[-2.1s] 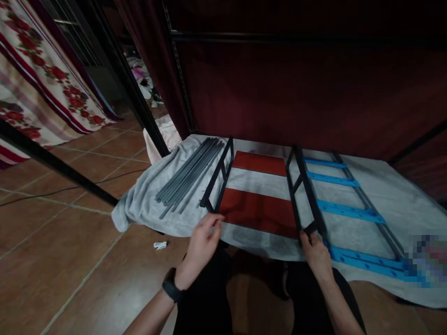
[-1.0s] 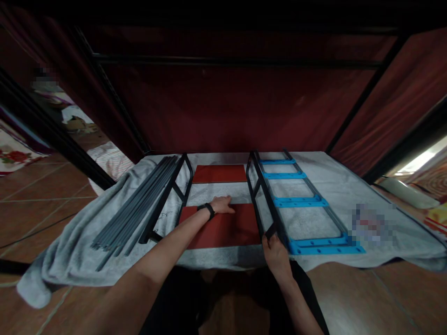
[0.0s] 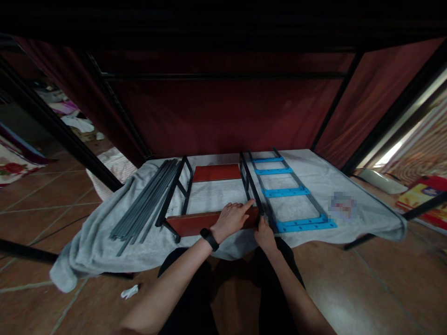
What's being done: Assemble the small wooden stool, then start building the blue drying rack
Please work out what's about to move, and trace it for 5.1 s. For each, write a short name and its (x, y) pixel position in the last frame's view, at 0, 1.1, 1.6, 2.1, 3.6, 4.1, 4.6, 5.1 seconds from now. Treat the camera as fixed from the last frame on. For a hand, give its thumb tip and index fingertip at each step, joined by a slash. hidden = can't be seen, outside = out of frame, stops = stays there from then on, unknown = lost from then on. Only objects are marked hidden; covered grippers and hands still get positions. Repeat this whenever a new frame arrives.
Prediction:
black metal stool side frame: (251, 189) (248, 180) (248, 180) (248, 180) (249, 191) stops
right hand: (258, 228)/(258, 216) (179, 216)/(174, 223) (167, 225)/(166, 229) (203, 195)/(202, 198) (270, 206)/(263, 206) (267, 203)/(265, 205) (265, 203)/(263, 206) (265, 202)/(266, 212)

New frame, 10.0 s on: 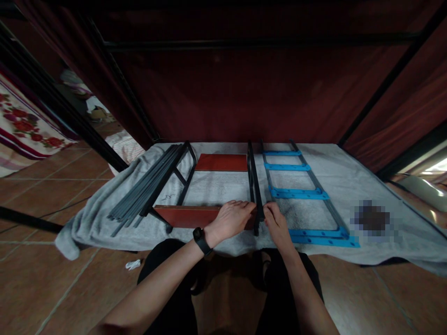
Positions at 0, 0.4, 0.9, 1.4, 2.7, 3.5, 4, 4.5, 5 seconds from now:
left hand: (249, 215)/(254, 211) (249, 215)/(254, 212) (246, 216)/(249, 208) (244, 216)/(245, 211) (250, 215)/(266, 206) (247, 207)/(261, 197) stops
right hand: (265, 210)/(263, 214) (264, 210)/(262, 216) (266, 211)/(262, 212) (265, 210)/(262, 214) (263, 230)/(258, 226) (259, 221)/(257, 223) stops

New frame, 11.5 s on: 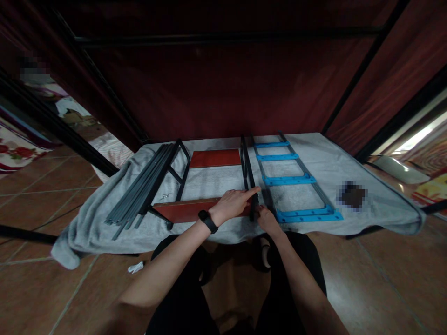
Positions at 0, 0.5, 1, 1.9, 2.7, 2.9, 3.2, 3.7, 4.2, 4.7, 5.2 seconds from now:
wide red-brown wooden board: (202, 210) (203, 209) (203, 213) (200, 212) (194, 216) (191, 217) (188, 217) (182, 216) stops
black metal stool side frame: (169, 179) (169, 179) (169, 179) (168, 184) (161, 188) (161, 188) (161, 188) (158, 188) stops
left hand: (247, 203)/(260, 189) (231, 209)/(236, 189) (117, 209)/(124, 203) (149, 206)/(160, 203) (146, 209)/(146, 209) (157, 211)/(155, 211) (156, 213)/(159, 211) (130, 212)/(137, 210) (133, 214)/(140, 213) (136, 213)/(140, 213) (139, 214)/(144, 213)
right hand: (258, 213)/(253, 211) (259, 206)/(254, 201) (275, 204)/(274, 198) (168, 216)/(159, 205) (154, 217)/(146, 210) (153, 216)/(146, 210) (154, 216)/(146, 210) (153, 216)/(144, 209) (155, 215)/(145, 208) (154, 214)/(148, 203) (153, 214)/(155, 208)

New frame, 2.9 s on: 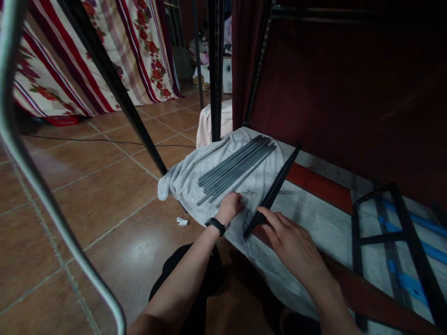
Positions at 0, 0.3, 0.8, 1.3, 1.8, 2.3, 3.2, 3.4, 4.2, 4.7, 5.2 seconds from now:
wide red-brown wooden board: (325, 275) (320, 270) (314, 264) (311, 265) (315, 265) (313, 266) (319, 267) (324, 269) (330, 274) stops
left hand: (244, 202)/(244, 202) (241, 203)/(245, 204) (249, 203)/(248, 201) (252, 209)/(251, 208) (253, 209)/(254, 210) (252, 209)/(258, 213) (261, 211)/(260, 208) (262, 212)/(257, 210) (263, 214)/(259, 210) (263, 215)/(260, 212) (264, 215)/(264, 202)
right hand: (266, 226)/(258, 210) (266, 225)/(258, 209) (267, 225)/(258, 207) (268, 224)/(259, 206) (269, 223)/(264, 203) (267, 222)/(266, 213) (270, 222)/(265, 205) (269, 222)/(262, 205) (271, 221)/(266, 219) (270, 220)/(267, 219) (271, 223)/(259, 206)

